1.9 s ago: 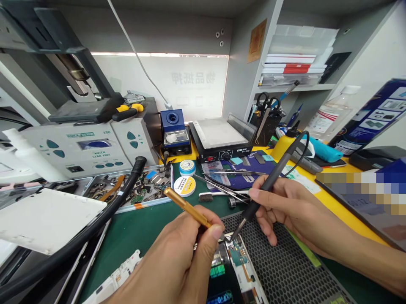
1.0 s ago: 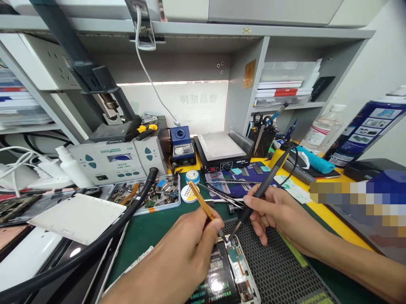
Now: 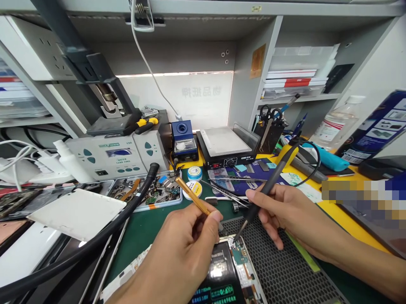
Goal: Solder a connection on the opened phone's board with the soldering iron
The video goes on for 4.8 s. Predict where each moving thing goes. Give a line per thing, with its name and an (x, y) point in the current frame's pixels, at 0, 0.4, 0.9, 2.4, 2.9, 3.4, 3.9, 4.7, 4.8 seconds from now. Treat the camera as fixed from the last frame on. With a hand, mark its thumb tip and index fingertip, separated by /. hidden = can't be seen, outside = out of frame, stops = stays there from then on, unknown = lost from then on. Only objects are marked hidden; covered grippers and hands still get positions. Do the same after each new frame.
gold-handled craft knife: (199, 203) (198, 206) (201, 204) (201, 212) (203, 211) (204, 211) (206, 213) (206, 209) (204, 209)
left hand: (225, 209)/(217, 237) (225, 212)/(216, 240) (227, 213)/(219, 241) (223, 223)/(221, 245) (225, 224)/(221, 244) (224, 222)/(223, 245) (226, 223)/(227, 241) (224, 220)/(225, 238) (224, 218)/(224, 238)
right hand: (245, 194)/(258, 207) (242, 191)/(259, 212) (244, 189)/(261, 220) (247, 200)/(253, 208) (246, 202)/(251, 205) (247, 206)/(254, 208) (246, 203)/(256, 214) (246, 203)/(255, 209) (246, 203)/(254, 208)

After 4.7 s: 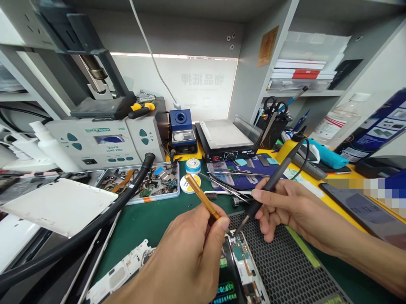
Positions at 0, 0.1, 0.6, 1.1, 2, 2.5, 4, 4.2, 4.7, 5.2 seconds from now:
black soldering iron: (268, 187) (268, 187) (268, 187) (268, 187) (273, 186) (294, 173) (287, 165) (281, 163) (275, 170) (251, 174)
gold-handled craft knife: (207, 203) (205, 203) (206, 204) (208, 206) (205, 198) (274, 190) (293, 179) (299, 189) (303, 196) (276, 201)
left hand: (227, 216)/(227, 234) (227, 214)/(227, 235) (228, 216)/(228, 233) (228, 218)/(228, 237) (232, 210)/(219, 230) (300, 207)/(290, 235) (298, 200)/(285, 235) (289, 205)/(284, 235) (286, 205)/(283, 203) (264, 197)/(256, 202)
right hand: (249, 198)/(258, 205) (250, 198)/(257, 203) (249, 199)/(257, 203) (250, 200)/(258, 209) (252, 192)/(262, 201) (263, 181)/(266, 205) (299, 187)/(290, 190) (287, 198)/(268, 194) (295, 165)/(280, 194) (265, 200)/(272, 217)

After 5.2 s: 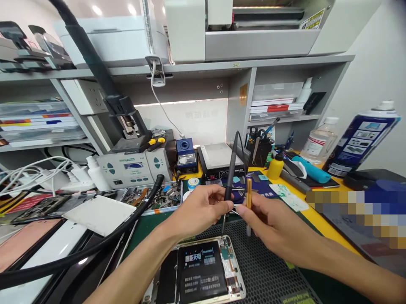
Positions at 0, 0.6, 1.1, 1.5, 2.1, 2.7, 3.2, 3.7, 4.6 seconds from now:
right hand: (239, 206)/(248, 221) (233, 210)/(242, 228) (229, 218)/(236, 234) (228, 218)/(234, 233) (225, 219)/(230, 229) stops

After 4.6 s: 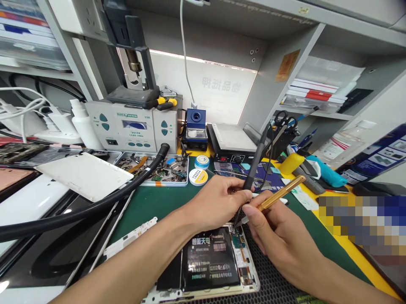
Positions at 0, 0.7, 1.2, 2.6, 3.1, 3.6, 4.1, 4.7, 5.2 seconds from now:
right hand: (246, 208)/(250, 220) (245, 209)/(254, 227) (245, 210)/(252, 226) (242, 213)/(250, 229) (243, 205)/(249, 225) (244, 209)/(251, 223) (246, 207)/(252, 221) (247, 208)/(255, 225) (246, 209)/(253, 230)

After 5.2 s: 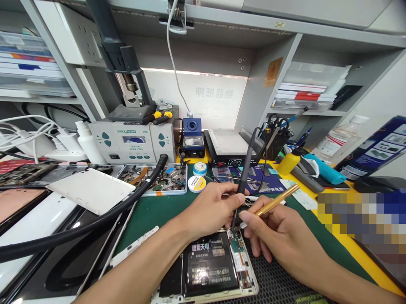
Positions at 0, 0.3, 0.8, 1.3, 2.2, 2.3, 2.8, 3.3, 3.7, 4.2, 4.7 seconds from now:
left hand: (250, 196)/(252, 201) (251, 196)/(253, 201) (253, 197)/(244, 208) (253, 195)/(244, 205) (251, 196)/(252, 202) (251, 197)/(252, 202) (251, 197)/(250, 206) (252, 196)/(252, 202) (251, 197)/(252, 202) (252, 197)/(249, 207) (254, 198)/(254, 206)

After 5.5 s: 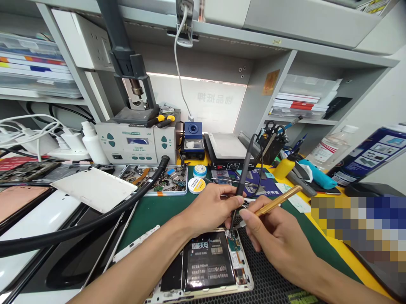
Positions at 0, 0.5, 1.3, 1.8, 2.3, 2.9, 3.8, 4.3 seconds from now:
gold-handled craft knife: (269, 207) (264, 209) (263, 208) (261, 203) (262, 202) (262, 202) (264, 202) (260, 204)
left hand: (249, 198)/(246, 208) (249, 199)/(245, 208) (246, 199)/(243, 211) (246, 202)/(239, 210) (245, 202)/(242, 213) (246, 202)/(246, 216) (244, 199)/(239, 209) (245, 202)/(241, 214)
right hand: (242, 213)/(248, 230) (240, 215)/(246, 231) (237, 217)/(251, 244) (236, 212)/(250, 244) (235, 212)/(247, 239) (234, 214)/(249, 244) (237, 205)/(248, 229) (234, 212)/(244, 235)

